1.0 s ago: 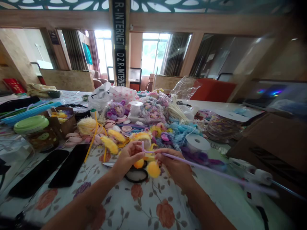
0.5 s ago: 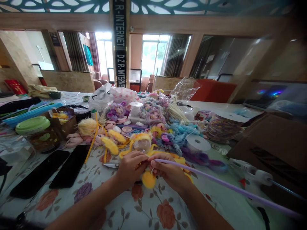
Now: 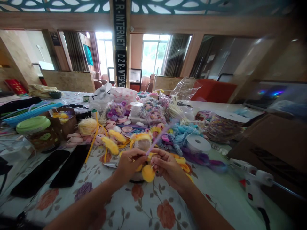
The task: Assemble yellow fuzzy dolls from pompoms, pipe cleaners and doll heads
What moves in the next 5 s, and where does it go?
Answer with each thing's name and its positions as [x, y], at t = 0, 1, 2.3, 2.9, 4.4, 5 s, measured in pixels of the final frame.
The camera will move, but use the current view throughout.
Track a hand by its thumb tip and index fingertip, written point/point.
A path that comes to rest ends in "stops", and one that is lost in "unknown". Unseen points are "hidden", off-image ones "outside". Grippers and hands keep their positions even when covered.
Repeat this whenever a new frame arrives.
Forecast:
left hand: [147, 156]/[148, 157] [149, 159]/[149, 159] [150, 160]/[150, 163] [153, 161]/[151, 166] [144, 152]/[144, 157] [147, 158]/[145, 161]
right hand: [152, 158]/[149, 152] [148, 162]/[147, 162] [150, 162]/[151, 162] [151, 159]/[151, 164] [151, 157]/[149, 156] [151, 162]/[150, 166]

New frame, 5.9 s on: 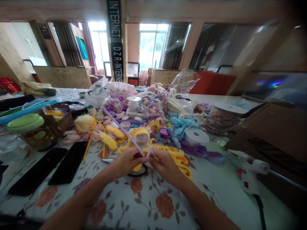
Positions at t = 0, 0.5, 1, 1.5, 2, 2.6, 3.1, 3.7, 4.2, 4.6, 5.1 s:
left hand: [145, 159]/[145, 160] [148, 157]/[148, 157] [148, 154]/[146, 155] [146, 154]/[146, 158] [143, 152]/[145, 153] [143, 152]/[143, 153] [142, 159]/[143, 160] [147, 151]/[146, 154] [146, 152]/[147, 154] [143, 160]/[144, 162] [146, 154]/[145, 155]
right hand: [147, 156]/[152, 163] [151, 152]/[150, 152] [151, 155]/[147, 155] [149, 153]/[152, 162] [146, 156]/[147, 160] [149, 158]/[144, 154] [148, 159]/[146, 163] [149, 151]/[149, 155] [151, 154]/[148, 157] [144, 159]/[150, 165] [152, 153]/[150, 155]

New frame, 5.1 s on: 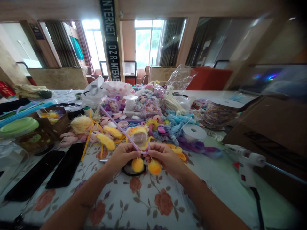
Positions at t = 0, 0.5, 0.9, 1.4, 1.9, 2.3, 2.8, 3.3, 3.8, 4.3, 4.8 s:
left hand: [143, 153]/[142, 154] [142, 157]/[140, 158] [140, 148]/[140, 152] [137, 144]/[140, 151] [139, 151]/[140, 150] [138, 147]/[141, 147] [140, 155]/[141, 152] [140, 150]/[141, 149] [144, 154]/[144, 151] [143, 152]/[142, 153] [145, 155]/[147, 156]

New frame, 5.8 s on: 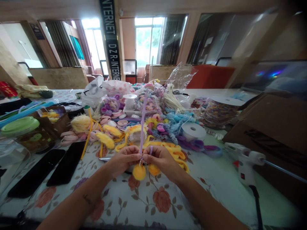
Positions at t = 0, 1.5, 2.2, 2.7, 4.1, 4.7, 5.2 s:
purple pipe cleaner with two yellow pompoms: [141, 155] [142, 152] [142, 150] [140, 149] [138, 131] [139, 129] [139, 128]
left hand: [141, 155]/[141, 156] [140, 146]/[140, 152] [141, 150]/[141, 150] [139, 146]/[139, 148] [138, 127]/[137, 129] stops
right hand: [142, 156]/[145, 158] [146, 149]/[142, 152] [146, 151]/[138, 154] [143, 152]/[138, 147] [149, 139]/[148, 139] stops

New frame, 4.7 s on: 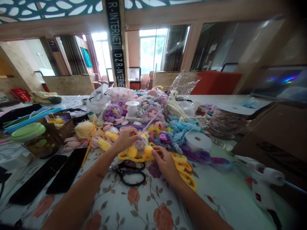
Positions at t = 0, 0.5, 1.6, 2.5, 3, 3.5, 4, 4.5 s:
purple pipe cleaner with two yellow pompoms: [140, 137] [140, 136] [151, 150] [126, 145] [117, 138] [115, 139] [122, 141] [124, 143]
black-handled scissors: [124, 170] [124, 170] [124, 170] [124, 170] [122, 170] [149, 177] [148, 165] [148, 165]
left hand: [139, 136]/[138, 138] [139, 135]/[138, 137] [152, 151]/[151, 151] [126, 141]/[127, 142] [116, 136]/[116, 132] [116, 136]/[117, 133] [122, 139]/[124, 143] [124, 141]/[127, 142]
right hand: [153, 149]/[151, 148] [153, 149]/[152, 148] [157, 147]/[155, 151] [155, 147]/[154, 149] [130, 178]/[127, 168] [154, 181]/[153, 175] [142, 171]/[149, 171] [141, 167]/[147, 171]

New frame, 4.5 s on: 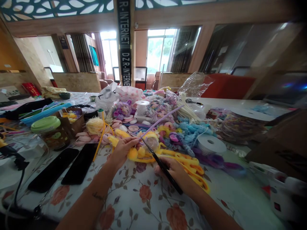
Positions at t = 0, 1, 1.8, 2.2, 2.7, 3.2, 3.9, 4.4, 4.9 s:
purple pipe cleaner with two yellow pompoms: [138, 141] [120, 137] [121, 137] [122, 139] [144, 145] [153, 150] [151, 155] stops
black-handled scissors: [161, 165] [160, 175] [146, 185] stops
purple pipe cleaner offcut: hidden [147, 129] [141, 118] [126, 115] [134, 124] hidden hidden hidden hidden
left hand: [139, 140]/[140, 141] [116, 131]/[116, 131] [117, 131]/[117, 131] [118, 131]/[118, 131] [145, 145]/[140, 139] [147, 150]/[146, 148] [151, 152]/[147, 158] [152, 153]/[152, 152] [153, 154]/[151, 157]
right hand: [154, 167]/[160, 171] [158, 179]/[162, 178] [150, 123]/[146, 124] [127, 116]/[129, 117] [145, 148]/[144, 144] [157, 147]/[159, 152] [156, 154]/[157, 159] [155, 152]/[154, 152] [155, 153]/[155, 156]

